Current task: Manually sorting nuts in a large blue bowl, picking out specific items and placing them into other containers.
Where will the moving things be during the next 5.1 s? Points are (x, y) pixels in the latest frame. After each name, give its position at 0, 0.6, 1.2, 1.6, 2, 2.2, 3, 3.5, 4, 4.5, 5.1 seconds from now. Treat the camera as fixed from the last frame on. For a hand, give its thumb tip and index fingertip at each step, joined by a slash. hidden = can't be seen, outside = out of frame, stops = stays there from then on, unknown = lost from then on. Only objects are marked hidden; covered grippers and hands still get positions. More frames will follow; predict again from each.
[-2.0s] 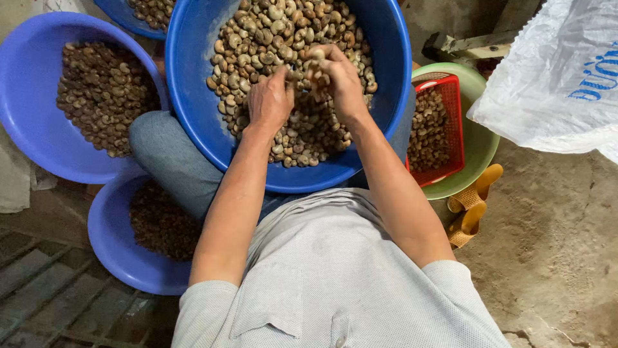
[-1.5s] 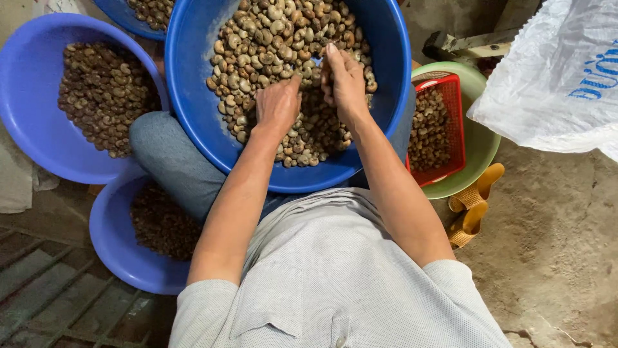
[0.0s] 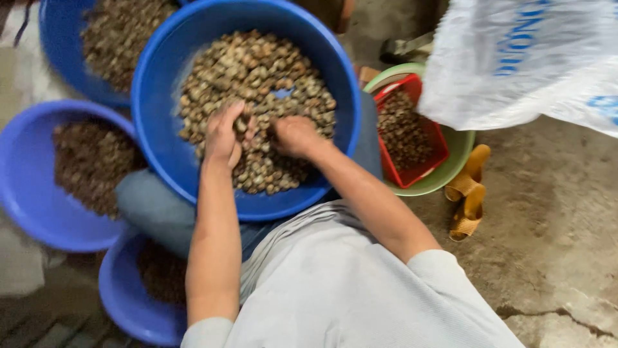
handful of cashew nuts: hidden (284, 104) (287, 113) hidden hidden hidden hidden (280, 118) (276, 120) (278, 120) (281, 122)
left hand: (239, 101)/(246, 115) (259, 125)/(260, 122) (269, 141)/(259, 130) (266, 131)/(262, 131) (246, 111)/(252, 112) (235, 109)/(246, 111) (261, 114)/(260, 116) (265, 121)/(264, 121) (266, 143)/(267, 130) (266, 142)/(262, 139) (262, 145)/(261, 136)
right hand: (274, 146)/(281, 132) (285, 80)/(279, 89) (277, 86)/(277, 98) (275, 116)/(281, 113) (289, 122)/(285, 105) (280, 127)/(283, 104) (265, 116)/(272, 117) (269, 100)/(277, 105) (269, 105)/(269, 106) (264, 104)/(274, 108) (266, 109)/(270, 111)

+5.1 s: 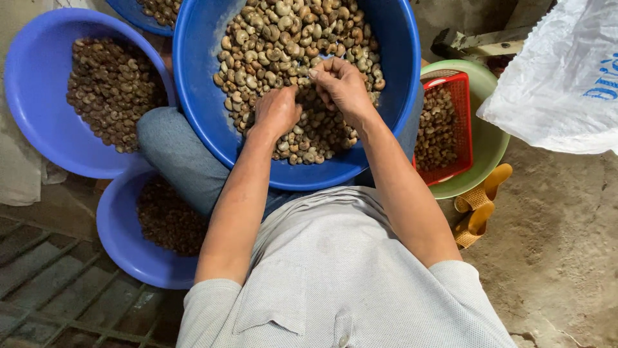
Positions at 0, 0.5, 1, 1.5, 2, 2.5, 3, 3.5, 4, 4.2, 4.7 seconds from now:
left hand: (294, 111)/(295, 101) (297, 109)/(291, 83) (295, 112)/(296, 95) (296, 112)/(295, 95) (295, 114)/(298, 98) (300, 110)/(296, 92) (299, 109)/(297, 90) (295, 107)/(292, 94) (296, 109)/(290, 104) stops
right hand: (314, 73)/(317, 76) (314, 77)/(315, 79) (312, 81)/(314, 83) (310, 84)/(313, 85) (310, 89)/(313, 88) (312, 84)/(312, 86) (309, 91)/(311, 89) (316, 94)/(319, 91) (318, 93)/(322, 89) (312, 106)/(315, 100) (308, 131)/(310, 115)

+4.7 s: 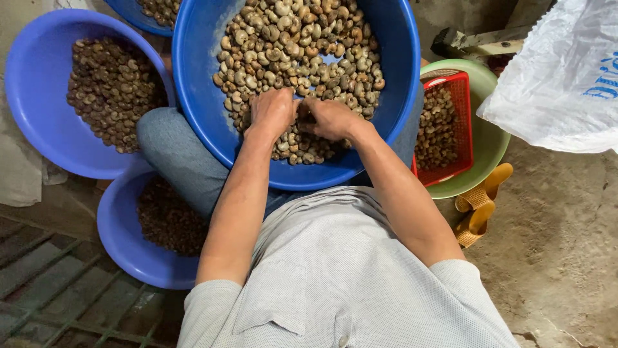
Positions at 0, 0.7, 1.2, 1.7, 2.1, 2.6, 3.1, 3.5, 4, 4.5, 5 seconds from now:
handful of cashew nuts: hidden (331, 87) (339, 80) (323, 102) (315, 107) (347, 115) (455, 143) hidden hidden hidden hidden
left hand: (297, 104)/(290, 103) (290, 104)/(285, 112) (304, 116)/(293, 113) (328, 76)/(318, 82) (341, 87)/(335, 91) (291, 101)/(289, 102) (274, 109)/(270, 107) (267, 103)/(263, 96) (255, 91)/(246, 68) (257, 85)/(252, 80) (272, 87)/(265, 83)
right hand: (308, 129)/(309, 113) (337, 59)/(319, 59) (347, 44)/(332, 57) (335, 60)/(311, 86) (311, 79)/(302, 96) (355, 83)/(339, 95) (479, 130)/(467, 124) (436, 113)/(448, 100) (292, 45)/(303, 9) (263, 118)/(259, 84) (305, 95)/(304, 87)

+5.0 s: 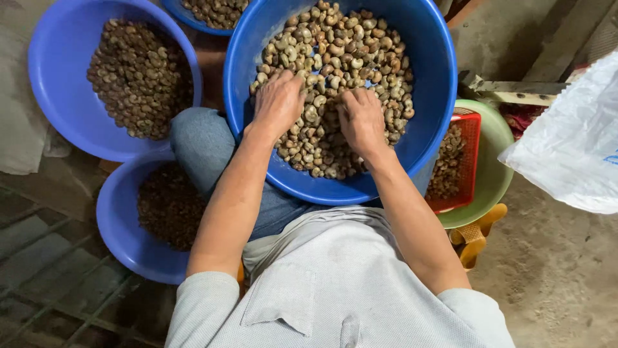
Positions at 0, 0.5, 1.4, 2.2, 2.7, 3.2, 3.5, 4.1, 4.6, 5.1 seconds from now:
handful of cashew nuts: hidden (364, 99) (343, 116) hidden hidden (363, 101) (363, 99) (364, 100) (365, 101) (354, 101)
left hand: (303, 94)/(298, 90) (304, 93)/(306, 88) (303, 99)/(308, 85) (305, 74)/(317, 66) (294, 70)/(292, 68) (301, 86)/(295, 67) (308, 71)/(308, 74) (313, 89)/(310, 89) (317, 101)/(312, 95) (318, 106)/(319, 98)
right hand: (337, 107)/(338, 100) (367, 76)/(360, 87) (344, 97)/(339, 98) (334, 101)/(335, 102) (311, 108)/(321, 112) (379, 69)/(366, 82) (352, 82)/(349, 82) (327, 102)/(336, 99) (380, 68)/(370, 84) (340, 93)/(342, 94)

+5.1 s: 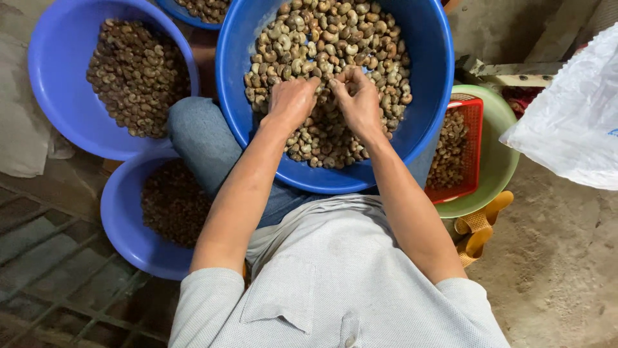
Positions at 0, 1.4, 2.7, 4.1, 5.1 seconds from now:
handful of cashew nuts: (350, 89) (324, 103) (463, 144) hidden hidden
left hand: (314, 96)/(315, 88) (315, 69)/(306, 60) (332, 98)/(336, 93) (326, 94)/(327, 78) (324, 93)/(330, 85)
right hand: (335, 82)/(337, 82) (334, 75)/(317, 86) (495, 125)/(471, 124) (346, 105)/(349, 95) (395, 59)/(377, 63)

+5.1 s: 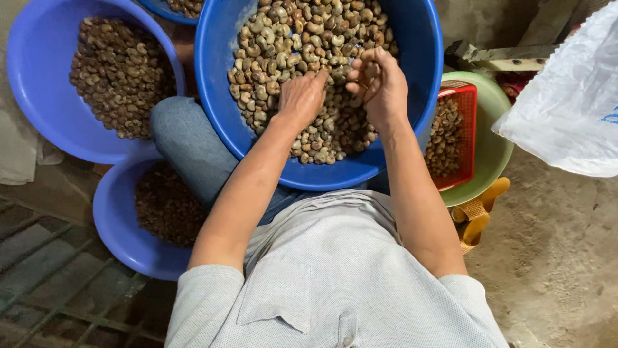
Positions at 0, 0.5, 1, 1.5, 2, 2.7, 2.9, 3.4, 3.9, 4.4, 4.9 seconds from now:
handful of cashew nuts: (368, 77) (359, 85) (355, 86) (352, 85) (351, 86) (349, 87) (348, 87) (356, 84) (354, 80) (351, 82) (349, 84)
handful of cashew nuts: hidden (305, 73) (302, 78) (298, 83) (295, 88) hidden hidden hidden (312, 89) hidden hidden
left hand: (314, 87)/(320, 78) (307, 52)/(322, 50) (312, 109)/(314, 92) (313, 97)/(311, 90) (302, 60)/(310, 77) (313, 101)/(305, 94) (307, 105)/(305, 90) (311, 107)/(308, 93) (314, 75)/(324, 81) (317, 92)/(314, 89) (310, 94)/(310, 85)
right hand: (383, 49)/(366, 54) (358, 60)/(357, 69) (354, 63)/(352, 71) (343, 82)/(345, 83) (328, 101)/(343, 90) (329, 95)/(338, 91) (347, 70)/(347, 72) (358, 56)/(357, 73) (340, 73)/(342, 77) (337, 77)/(340, 81) (335, 80)/(338, 81)

